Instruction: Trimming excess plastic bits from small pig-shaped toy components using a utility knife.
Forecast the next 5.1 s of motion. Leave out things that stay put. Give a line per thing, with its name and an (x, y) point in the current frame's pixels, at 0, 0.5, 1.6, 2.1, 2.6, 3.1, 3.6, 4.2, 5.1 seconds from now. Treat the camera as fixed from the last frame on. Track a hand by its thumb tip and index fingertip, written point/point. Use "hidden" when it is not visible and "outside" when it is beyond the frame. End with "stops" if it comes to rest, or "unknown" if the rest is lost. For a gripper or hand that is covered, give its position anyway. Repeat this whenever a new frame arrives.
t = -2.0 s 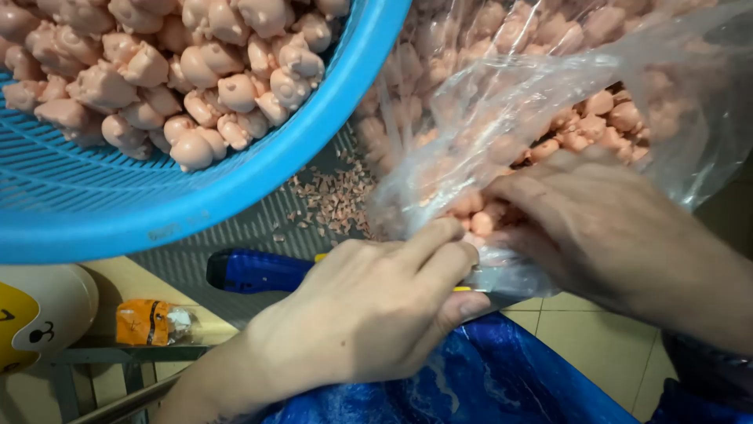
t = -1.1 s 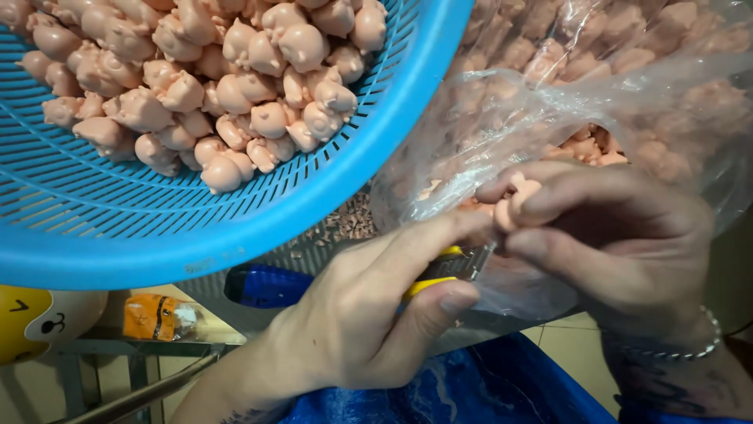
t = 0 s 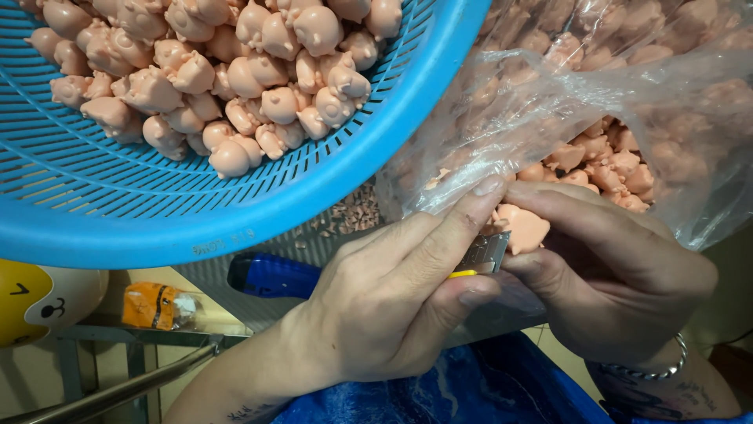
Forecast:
yellow utility knife: (473, 259) (449, 254) (470, 267) (467, 268) (455, 266) (446, 268) (445, 262) (473, 273) (466, 275)
pink plastic toy pig: (519, 227) (530, 212) (516, 233) (518, 232) (512, 228) hidden hidden hidden hidden
pink plastic toy pig: hidden hidden hidden hidden hidden hidden (517, 209) (524, 239) (522, 228)
left hand: (491, 287)/(486, 187) (476, 282)/(448, 166) (489, 292)/(490, 188) (484, 298)/(491, 198) (480, 293)/(484, 193) (470, 294)/(468, 237) (470, 287)/(462, 182) (490, 295)/(491, 204) (487, 302)/(479, 197)
right hand: (502, 263)/(528, 193) (539, 246)/(524, 183) (555, 238)/(514, 191) (545, 242)/(526, 186) (545, 238)/(520, 183) (587, 206)/(521, 172) (523, 249)/(516, 182) (513, 277)/(535, 213) (549, 250)/(537, 186)

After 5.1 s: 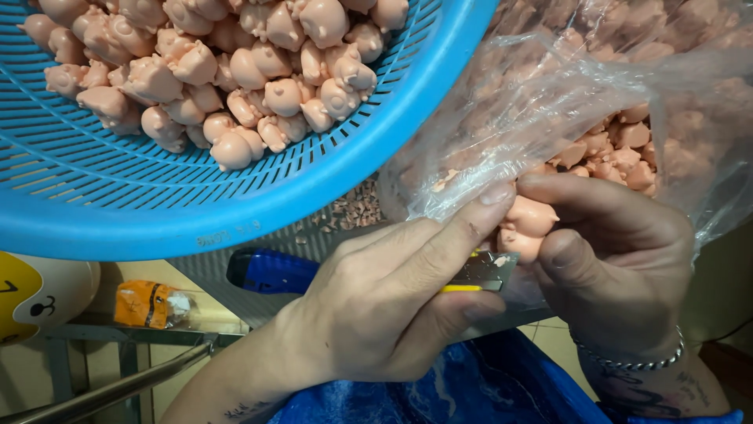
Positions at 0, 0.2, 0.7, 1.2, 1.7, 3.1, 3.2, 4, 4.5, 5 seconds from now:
yellow utility knife: (474, 273) (474, 271) (473, 273) (461, 271) (454, 270) (482, 267) (472, 260) (468, 260) (471, 261) (459, 254)
pink plastic toy pig: hidden hidden hidden hidden hidden (575, 203) (540, 209) (522, 215) (525, 227) (522, 215)
left hand: (494, 301)/(488, 195) (494, 304)/(492, 198) (490, 302)/(490, 197) (484, 302)/(493, 202) (484, 303)/(486, 187) (511, 295)/(493, 169) (506, 291)/(490, 184) (484, 289)/(486, 196) (481, 289)/(491, 204) (478, 277)/(478, 190)
right hand: (553, 249)/(540, 186) (552, 251)/(533, 189) (555, 249)/(527, 196) (548, 247)/(526, 189) (555, 233)/(516, 172) (617, 229)/(575, 171) (590, 225)/(543, 178) (523, 259)/(528, 196) (518, 260)/(536, 204) (537, 243)/(525, 190)

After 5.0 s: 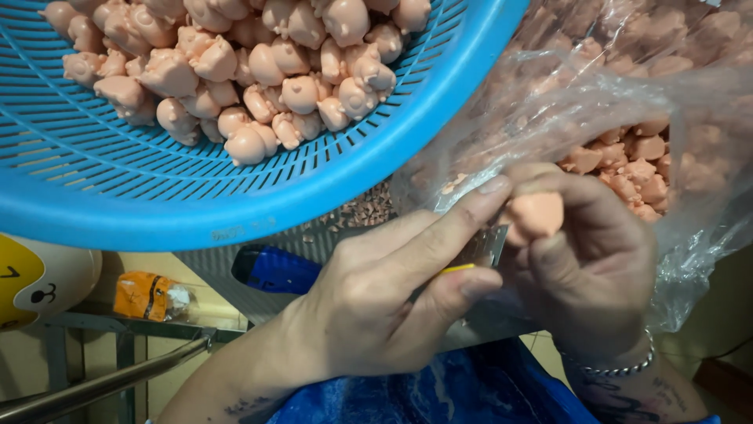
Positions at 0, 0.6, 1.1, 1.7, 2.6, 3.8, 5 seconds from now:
yellow utility knife: (471, 253) (475, 266) (476, 268) (474, 270) (478, 275) (455, 247) (481, 272)
pink plastic toy pig: (533, 217) (524, 226) (525, 232) (524, 235) (525, 247) (395, 35) (395, 35)
left hand: (488, 277)/(493, 189) (503, 297)/(502, 187) (504, 296)/(501, 189) (497, 301)/(496, 197) (486, 305)/(500, 209) (477, 270)/(473, 202) (499, 304)/(500, 200)
right hand: (546, 245)/(535, 192) (562, 234)/(527, 189) (564, 235)/(530, 190) (556, 237)/(534, 192) (542, 253)/(535, 215) (484, 243)/(462, 190) (509, 276)/(539, 209)

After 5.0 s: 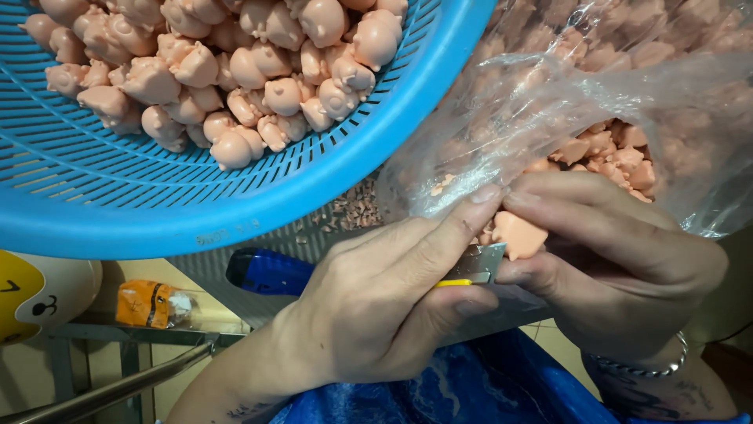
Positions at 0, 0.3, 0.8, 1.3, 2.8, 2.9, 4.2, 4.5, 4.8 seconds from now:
yellow utility knife: (467, 267) (468, 271) (472, 268) (464, 273) (461, 268) (459, 269) (442, 279) (442, 281) (461, 271)
pink plastic toy pig: (516, 234) (518, 241) (517, 247) (521, 229) (513, 229) (512, 232) (533, 225) (516, 22) (324, 27)
left hand: (487, 299)/(484, 196) (484, 299)/(484, 202) (489, 292)/(482, 197) (487, 302)/(481, 193) (483, 296)/(482, 197) (484, 295)/(484, 196) (475, 307)/(470, 196) (477, 304)/(461, 205) (484, 297)/(485, 196)
right hand: (502, 271)/(528, 203) (499, 280)/(522, 213) (503, 276)/(524, 219) (557, 237)/(532, 188) (533, 234)/(529, 192) (534, 236)/(532, 191) (570, 215)/(535, 178) (592, 183)/(600, 98) (524, 246)/(502, 196)

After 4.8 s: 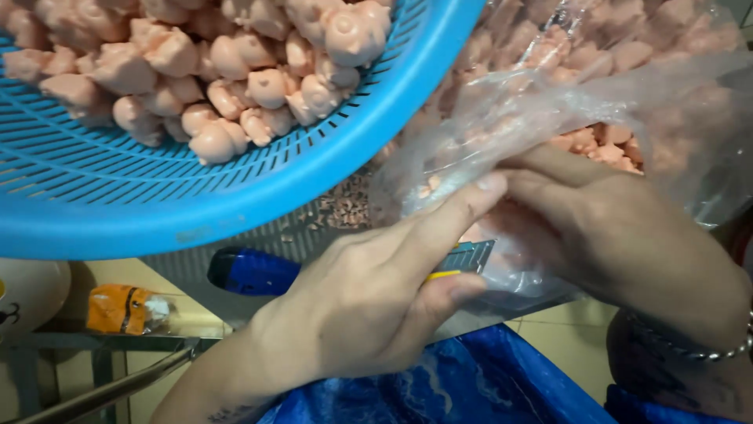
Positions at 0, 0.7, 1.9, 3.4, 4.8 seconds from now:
yellow utility knife: (453, 260) (441, 256) (472, 268) (477, 268) (466, 263)
left hand: (476, 287)/(476, 186) (462, 276)/(423, 147) (495, 294)/(486, 196) (498, 297)/(496, 192) (487, 286)/(499, 193)
right hand: (513, 238)/(492, 189) (487, 248)/(458, 206) (501, 267)/(514, 201) (562, 231)/(523, 200) (547, 220)/(525, 189)

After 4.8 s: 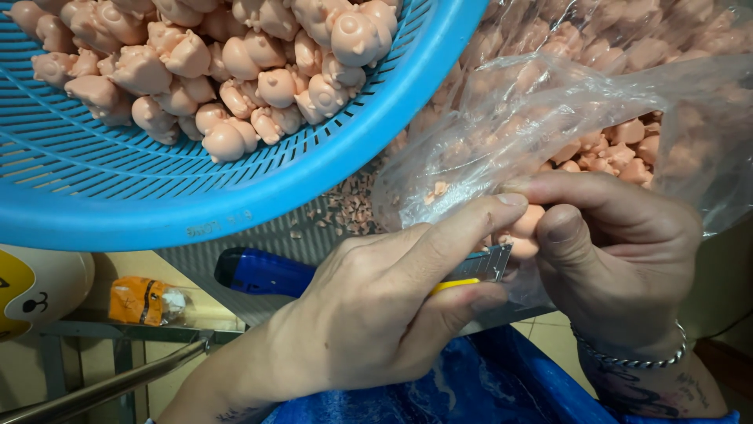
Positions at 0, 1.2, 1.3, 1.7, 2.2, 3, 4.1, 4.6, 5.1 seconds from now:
yellow utility knife: (468, 269) (445, 263) (440, 261) (459, 261) (462, 269) (461, 272) (469, 295) (457, 290) (466, 287)
pink plastic toy pig: (524, 230) hidden hidden outside stops
pink plastic toy pig: hidden hidden hidden hidden hidden hidden (531, 221) (531, 228) (528, 244)
left hand: (489, 292)/(503, 199) (481, 285)/(459, 189) (475, 283)/(453, 190) (482, 289)/(495, 207) (489, 298)/(495, 207) (486, 296)/(497, 205) (509, 329)/(503, 208) (488, 328)/(484, 207) (487, 316)/(487, 216)
right hand: (552, 226)/(530, 194) (617, 192)/(611, 113) (611, 208)/(581, 158) (498, 199)/(511, 167) (504, 234)/(497, 204) (533, 223)/(516, 193) (538, 255)/(556, 163) (538, 268)/(527, 191) (526, 273)/(530, 206)

